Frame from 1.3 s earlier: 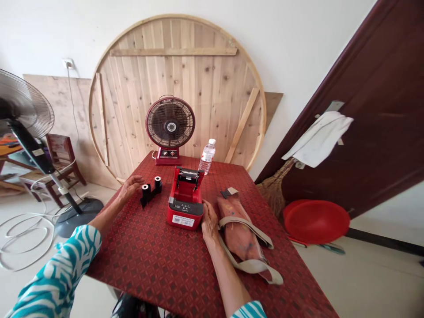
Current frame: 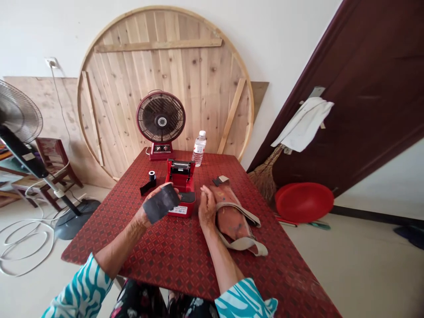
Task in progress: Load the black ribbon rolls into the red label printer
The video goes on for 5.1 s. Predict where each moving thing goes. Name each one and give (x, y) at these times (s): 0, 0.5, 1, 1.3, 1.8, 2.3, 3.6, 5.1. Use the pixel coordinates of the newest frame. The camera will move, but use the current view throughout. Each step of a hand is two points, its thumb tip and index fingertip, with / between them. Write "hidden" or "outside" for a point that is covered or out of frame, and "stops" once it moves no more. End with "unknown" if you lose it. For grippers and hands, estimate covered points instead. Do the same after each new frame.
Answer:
black ribbon roll: (167, 198) (177, 192) (176, 196) (176, 195) (176, 184) (178, 185) stops
left hand: (165, 191)/(171, 184) (180, 196)/(175, 188) (174, 197)/(179, 188) (173, 194)/(177, 189) (176, 178)/(178, 175) (181, 185)/(185, 183) (179, 202)/(181, 197) (176, 205)/(179, 200)
right hand: (204, 194)/(201, 187) (192, 204)/(187, 192) (204, 196)/(196, 207) (204, 195)/(201, 213) (180, 222)/(175, 205) (205, 199)/(198, 190) (201, 196)/(196, 191) (197, 193)/(190, 186)

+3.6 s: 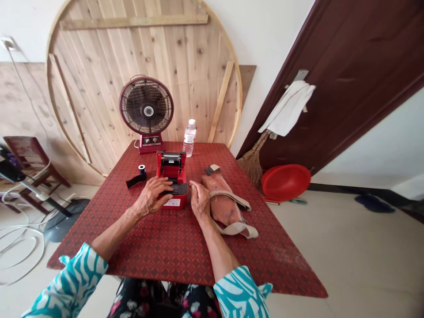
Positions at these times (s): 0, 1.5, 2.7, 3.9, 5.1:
left hand: (172, 195)/(174, 190) (168, 199)/(171, 193) (160, 194)/(157, 180) (157, 186)/(157, 179) (172, 180)/(175, 180)
right hand: (193, 187)/(188, 182) (189, 184)/(182, 177) (186, 187)/(180, 181) (199, 187)/(194, 179) (194, 180)/(187, 177)

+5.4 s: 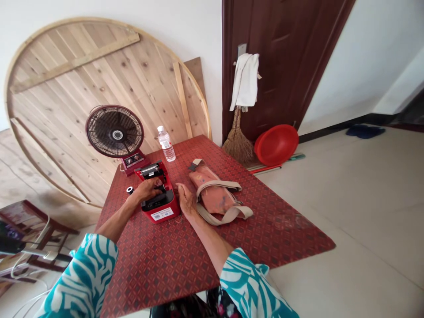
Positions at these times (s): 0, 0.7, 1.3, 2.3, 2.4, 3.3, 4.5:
black ribbon roll: (130, 192) (130, 192) (130, 192) hidden hidden (159, 187) (156, 192)
black ribbon roll: (160, 187) (106, 218) (113, 203) hidden hidden (121, 205) (121, 205)
left hand: (160, 192)/(163, 187) (109, 214)/(105, 209) (118, 202)/(113, 198) unknown

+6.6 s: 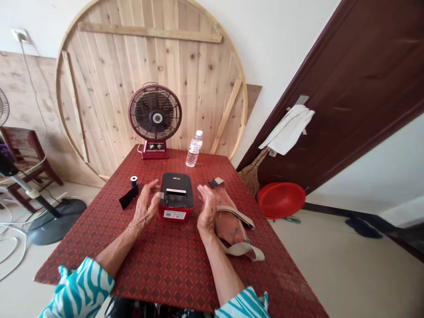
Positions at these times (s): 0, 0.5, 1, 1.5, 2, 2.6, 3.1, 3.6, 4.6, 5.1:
black ribbon roll: (176, 188) (176, 188) (176, 188) (176, 188) (177, 184) (177, 186) (160, 172) (155, 173) (148, 176) (148, 176)
left hand: (160, 195)/(159, 182) (161, 195)/(160, 186) (160, 197)/(160, 190) (160, 196)/(158, 189) (174, 188)/(178, 188) (176, 190)/(178, 185) (160, 171)/(162, 164) unknown
right hand: (208, 198)/(200, 187) (203, 197)/(196, 192) (200, 197)/(193, 193) (200, 196)/(193, 192) (198, 195)/(191, 191) stops

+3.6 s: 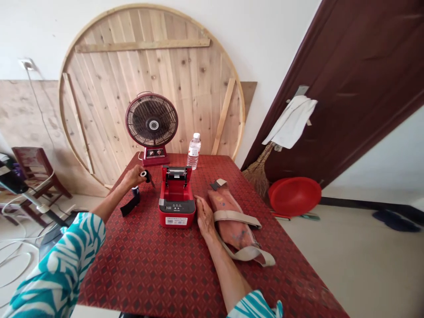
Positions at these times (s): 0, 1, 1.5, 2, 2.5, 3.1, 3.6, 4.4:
black ribbon roll: (136, 193) (136, 192) (139, 193) (163, 195) (179, 192) (178, 193) (176, 197) (176, 197)
right hand: (198, 199)/(192, 197) (197, 200)/(191, 197) (197, 199)/(191, 197) (198, 200)/(191, 197) (197, 200)/(190, 196) (197, 200)/(190, 196) (197, 201)/(190, 197) (195, 168)/(191, 163)

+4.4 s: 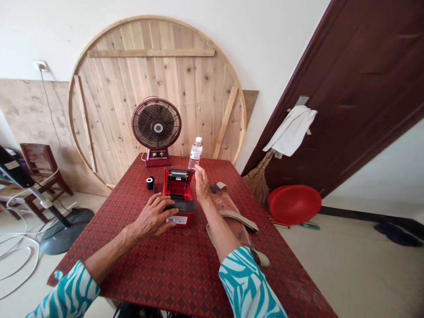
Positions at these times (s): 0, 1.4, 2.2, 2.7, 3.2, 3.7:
left hand: (174, 223)/(179, 212) (174, 226)/(177, 210) (174, 218)/(173, 198) (157, 190)/(155, 185) (163, 201)/(164, 194) (163, 201)/(162, 194)
right hand: (197, 170)/(193, 165) (195, 203)/(188, 196) (195, 207)/(188, 198) (199, 204)/(194, 193) stops

